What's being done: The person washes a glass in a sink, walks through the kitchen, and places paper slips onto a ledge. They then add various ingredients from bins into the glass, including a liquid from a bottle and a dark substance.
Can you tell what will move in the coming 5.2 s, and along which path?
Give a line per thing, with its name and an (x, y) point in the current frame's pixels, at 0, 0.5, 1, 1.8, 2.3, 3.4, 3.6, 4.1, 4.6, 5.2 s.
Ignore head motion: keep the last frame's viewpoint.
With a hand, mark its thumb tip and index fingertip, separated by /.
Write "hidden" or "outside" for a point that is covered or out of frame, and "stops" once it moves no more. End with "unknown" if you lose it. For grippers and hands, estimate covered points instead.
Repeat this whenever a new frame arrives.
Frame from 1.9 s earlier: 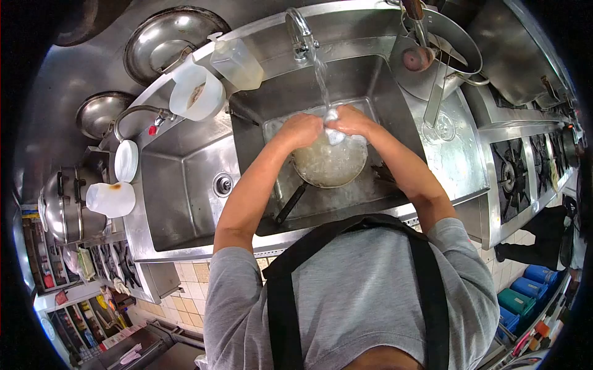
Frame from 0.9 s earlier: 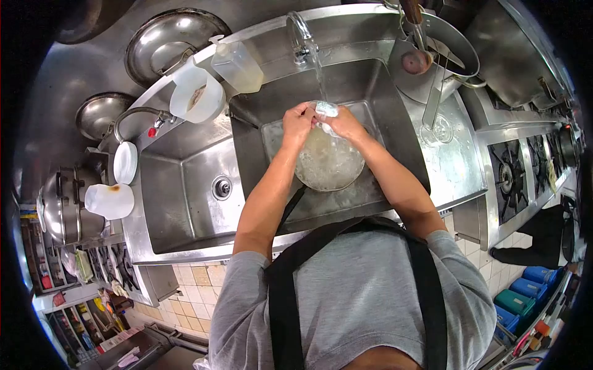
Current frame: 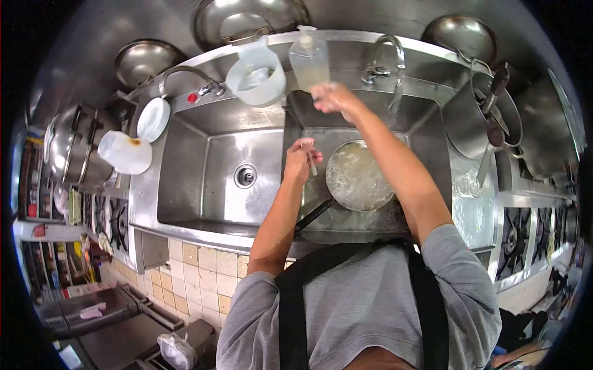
small clear spoon: (310, 160) (376, 142) hidden hidden hidden hidden hidden hidden hidden hidden
left hand: (311, 144)/(313, 140) (381, 137)/(383, 130) (384, 116)/(385, 112) (387, 119)/(388, 122) (389, 118)/(391, 118) (382, 122)/(384, 120) (376, 119)/(382, 117) (375, 114)/(376, 113) (396, 106)/(390, 87) (412, 99)/(413, 81)
right hand: (313, 90)/(312, 92) (379, 120)/(374, 118) (373, 109)/(377, 106) (380, 119)/(377, 116) (384, 100)/(386, 107) (382, 107)/(386, 107) (381, 99)/(385, 109) (384, 120)/(384, 120) (398, 160)/(399, 161) (457, 236)/(458, 232)

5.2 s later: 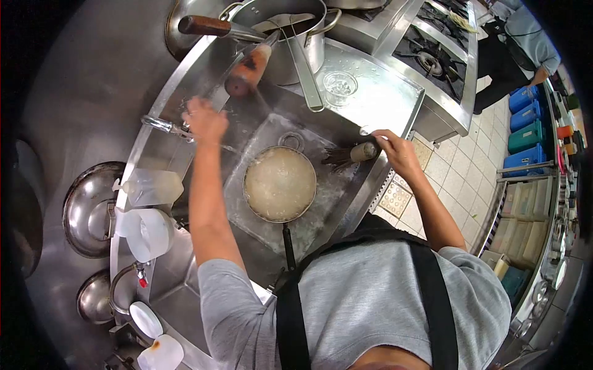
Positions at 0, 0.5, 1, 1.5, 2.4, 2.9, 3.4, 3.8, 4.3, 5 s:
small clear glass bowl: (340, 87) (340, 87) (339, 80) (360, 92) (388, 98) (401, 97) (401, 97) (401, 99) (386, 101) (391, 98)
round clear lid: hidden hidden hidden hidden (364, 101) (367, 95) (394, 85) (397, 90) hidden hidden
left hand: (221, 111)/(204, 101) (349, 102)/(334, 91) (349, 101)/(343, 91) (352, 92)/(351, 92) (350, 100)/(359, 99) (353, 94)/(358, 94) (394, 94)/(386, 89) (388, 83)/(391, 80) (396, 120)/(370, 81) (402, 116)/(375, 78)
right hand: (379, 140)/(376, 135) (410, 111)/(405, 104) (401, 93)/(394, 87) (376, 83)/(365, 79) (401, 103)/(392, 90) (412, 90)/(400, 80) (405, 86)/(401, 74) (409, 97)/(403, 86) (393, 96)/(397, 92) (420, 97)/(417, 89)

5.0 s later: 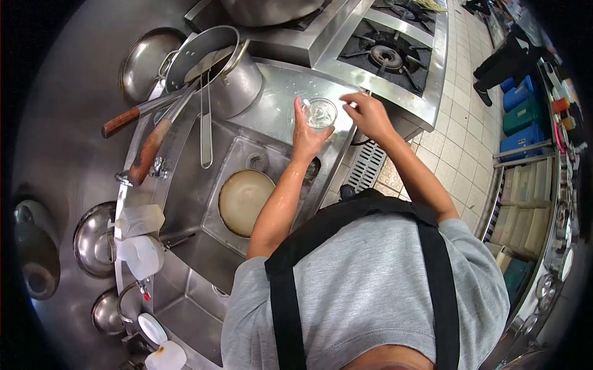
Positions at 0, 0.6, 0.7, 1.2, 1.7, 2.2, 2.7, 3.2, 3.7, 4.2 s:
small clear glass bowl: (320, 114) (444, 160) (469, 159) (507, 133) (506, 71) (503, 37) (483, 3) outside outside outside
small clear spoon: (320, 112) (450, 149) (478, 149) (514, 126) (509, 65) (504, 31) hidden hidden hidden outside
left hand: (333, 130)/(297, 98) (439, 179)/(446, 123) (465, 178)/(473, 126) (505, 148)/(507, 110) (508, 82)/(504, 59) (506, 46)/(498, 26) (485, 9)/outside outside outside outside
right hand: (346, 107)/(344, 98) (447, 140)/(447, 140) (475, 138)/(475, 142) (517, 113)/(508, 120) (486, 173)/(487, 177) (507, 136)/(507, 142) (497, 60)/(496, 63) (494, 59)/(493, 61) (479, 6)/(477, 7) (498, 25)/(498, 27)

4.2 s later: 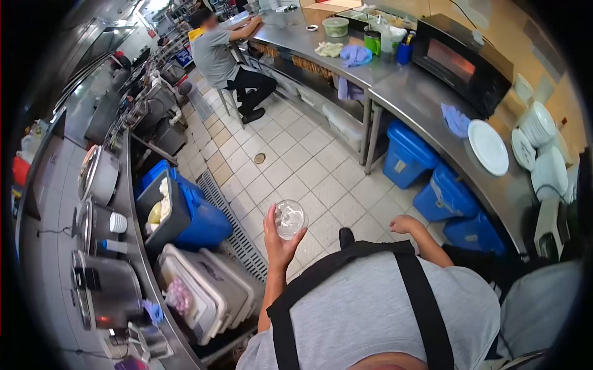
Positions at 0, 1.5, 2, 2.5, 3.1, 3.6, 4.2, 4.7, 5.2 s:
small clear glass bowl: (288, 218) (268, 34) (285, 32) (295, 31) stops
small clear spoon: (282, 215) (267, 33) hidden hidden (297, 29) stops
pale yellow rag: (329, 49) (298, 49) (340, 64) (332, 57) (354, 42) (337, 51) (331, 43) (326, 36) (333, 31)
lavender cloth: (356, 55) (356, 55) (356, 55) (337, 60) (355, 42) (336, 55) (308, 54) (328, 59) (348, 46)
bright blue cloth: hidden hidden hidden (342, 50) (330, 47) stops
left hand: (305, 229)/(274, 205) (270, 38)/(264, 27) (283, 37)/(285, 25) (295, 37)/(294, 24) (296, 36)/(291, 23) (290, 29)/(289, 20) (297, 16)/(300, 7) (293, 29)/(298, 24) (298, 35)/(289, 22)
right hand: (389, 230)/(389, 225) (289, 52)/(290, 51) (333, 56)/(335, 53) (321, 55)/(325, 49) (335, 42)/(346, 35) (322, 54)/(328, 40) (302, 32)/(308, 35) (314, 30)/(318, 32) (314, 25)/(317, 19)

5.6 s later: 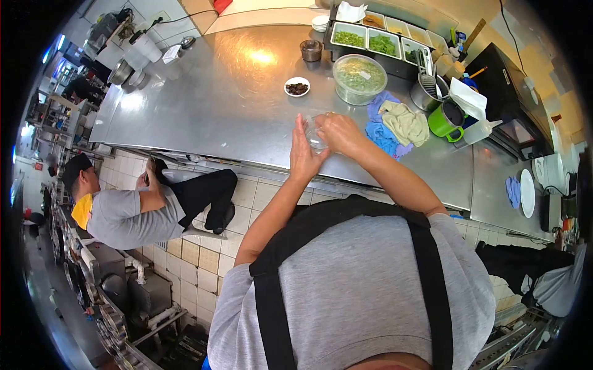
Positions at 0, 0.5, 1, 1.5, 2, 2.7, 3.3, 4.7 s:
small clear glass bowl: (317, 132) (321, 133) (323, 142) (268, 188) (272, 298) (177, 330) hidden hidden
small clear spoon: (302, 120) (314, 124) (324, 126) hidden hidden hidden hidden hidden
left hand: (329, 149)/(297, 114) (334, 149)/(295, 116) (330, 157)/(300, 119) (284, 192)/(244, 180) (259, 304)/(267, 301) (184, 323)/(169, 343) (208, 324)/(218, 332) (104, 236)/(107, 244)
right hand: (320, 132)/(322, 126) (356, 71)/(357, 68) (325, 125)/(325, 119) (383, 66)/(384, 67) (362, 77)/(360, 68) (197, 275)/(194, 274) (132, 291)/(133, 291) (90, 188)/(91, 186)

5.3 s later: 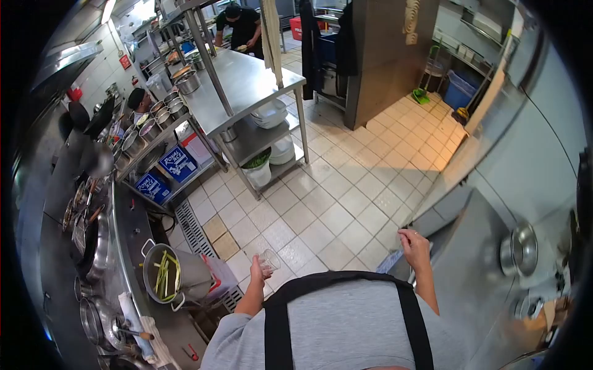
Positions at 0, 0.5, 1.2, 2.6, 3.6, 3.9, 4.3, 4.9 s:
small clear glass bowl: (268, 262) (275, 165) (308, 56) (259, 40) (273, 23) (269, 21) (262, 21) (245, 23)
left hand: (256, 255)/(265, 260) (263, 155)/(277, 162) (298, 55)/(306, 55) (254, 40)/(258, 40) (269, 22)/(273, 23) (265, 21)/(269, 21) (258, 21)/(261, 21) (243, 22)/(243, 24)
right hand: (402, 236)/(401, 232) (353, 157)/(353, 156) (380, 116)/(382, 119) (280, 51)/(279, 53) (287, 33)/(287, 34) (289, 35)/(290, 36) (297, 38)/(300, 39) (249, 26)/(249, 27)

